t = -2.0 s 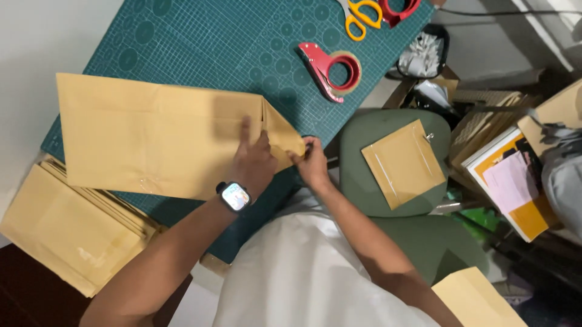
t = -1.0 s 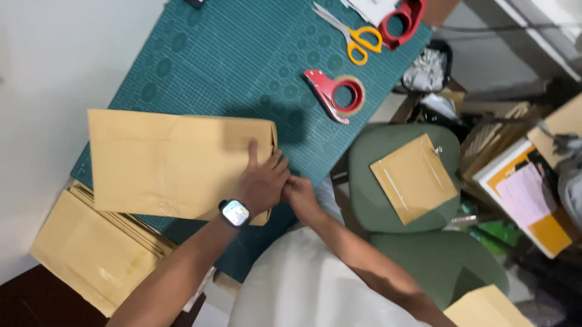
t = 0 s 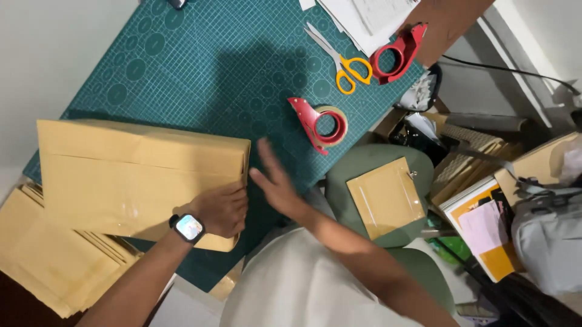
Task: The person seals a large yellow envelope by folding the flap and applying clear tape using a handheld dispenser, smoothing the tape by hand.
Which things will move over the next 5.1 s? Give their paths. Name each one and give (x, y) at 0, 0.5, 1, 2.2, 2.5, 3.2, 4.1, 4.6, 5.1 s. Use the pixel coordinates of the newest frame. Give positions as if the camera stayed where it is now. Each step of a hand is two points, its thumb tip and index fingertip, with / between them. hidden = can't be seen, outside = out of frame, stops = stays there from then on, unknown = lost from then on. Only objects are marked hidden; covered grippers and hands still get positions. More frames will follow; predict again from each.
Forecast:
large yellow envelope parcel: (145, 182) (144, 178) (131, 177) (137, 174) (137, 179) (148, 184) (159, 182) (156, 190) (164, 181)
red tape dispenser with clear tape roll: (320, 124) (318, 120) (279, 142) (282, 148) (281, 152) (264, 232) (241, 289) (237, 269) (269, 246)
left hand: (246, 220)/(244, 210) (248, 211)/(241, 206) (246, 211)/(244, 208) (253, 213)/(252, 197) (251, 215)/(247, 199) (245, 212)/(236, 209) (248, 214)/(238, 206) (255, 245)/(252, 236) (216, 251)/(233, 245)
right hand: (258, 162)/(264, 140) (322, 134)/(313, 119) (275, 140)/(262, 121) (276, 148)/(263, 133) (275, 152)/(262, 135) (267, 232)/(274, 228) (241, 290)/(245, 266) (235, 266)/(231, 248) (272, 247)/(278, 227)

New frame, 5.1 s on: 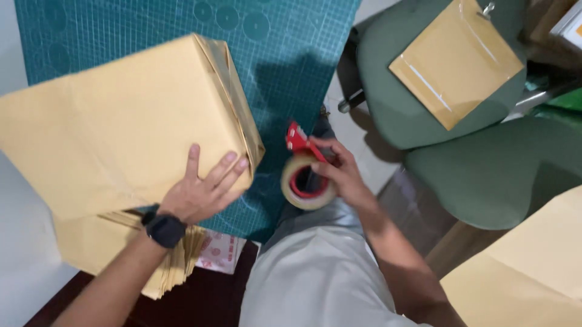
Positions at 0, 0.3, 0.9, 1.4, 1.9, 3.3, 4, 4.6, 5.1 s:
large yellow envelope parcel: (132, 127) (128, 123) (118, 127) (118, 127) (118, 127) (126, 160) (121, 137) (105, 133) (105, 127)
red tape dispenser with clear tape roll: (306, 167) (255, 55) (315, 144) (277, 58) (268, 38) (263, 228) (262, 246) (236, 26) (314, 139)
left hand: (233, 189)/(251, 175) (241, 191)/(249, 178) (244, 161)/(250, 138) (206, 9)/(219, 17) (119, 32)/(123, 30) (254, 199)/(252, 189) (243, 189)/(260, 178) (219, 180)/(232, 161) (237, 169)/(228, 132)
right hand: (309, 165)/(309, 140) (263, 62)/(272, 41) (320, 170)/(323, 132) (297, 101)/(285, 51) (256, 28)/(244, 11) (259, 227)/(247, 204) (252, 246)/(244, 226) (255, 34)/(263, 15) (314, 169)/(316, 128)

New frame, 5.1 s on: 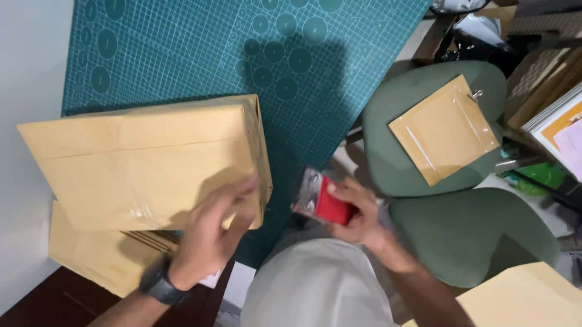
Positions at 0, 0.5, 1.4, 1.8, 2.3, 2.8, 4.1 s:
large yellow envelope parcel: (155, 165) (155, 165) (164, 173) (158, 187) (154, 164) (153, 159) (144, 171)
red tape dispenser with clear tape roll: (325, 198) (304, 116) (285, 151) (288, 241) (269, 272) (286, 125) (235, 264)
left hand: (263, 224)/(260, 190) (266, 81)/(268, 84) (245, 71)/(226, 91) (276, 179)/(288, 166) (277, 221)/(278, 214) (239, 226)/(239, 219) (194, 235)/(200, 240)
right hand: (320, 223)/(328, 190) (316, 141)/(318, 108) (283, 151)/(282, 127) (289, 239)/(288, 216) (265, 271)/(257, 253) (293, 129)/(305, 112) (270, 271)/(227, 264)

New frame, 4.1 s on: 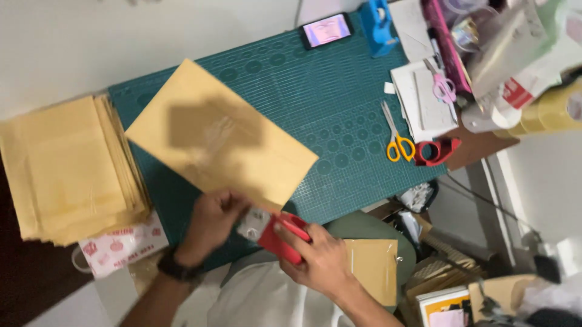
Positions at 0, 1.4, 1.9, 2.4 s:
red tape dispenser with clear tape roll: (276, 233) (245, 132) (293, 157) (330, 178)
left hand: (249, 200)/(248, 207) (167, 61)/(164, 47) (231, 89)/(222, 64) (324, 164)/(328, 157)
right hand: (287, 255)/(281, 228) (248, 152)/(249, 118) (292, 175)/(295, 147) (330, 195)/(328, 176)

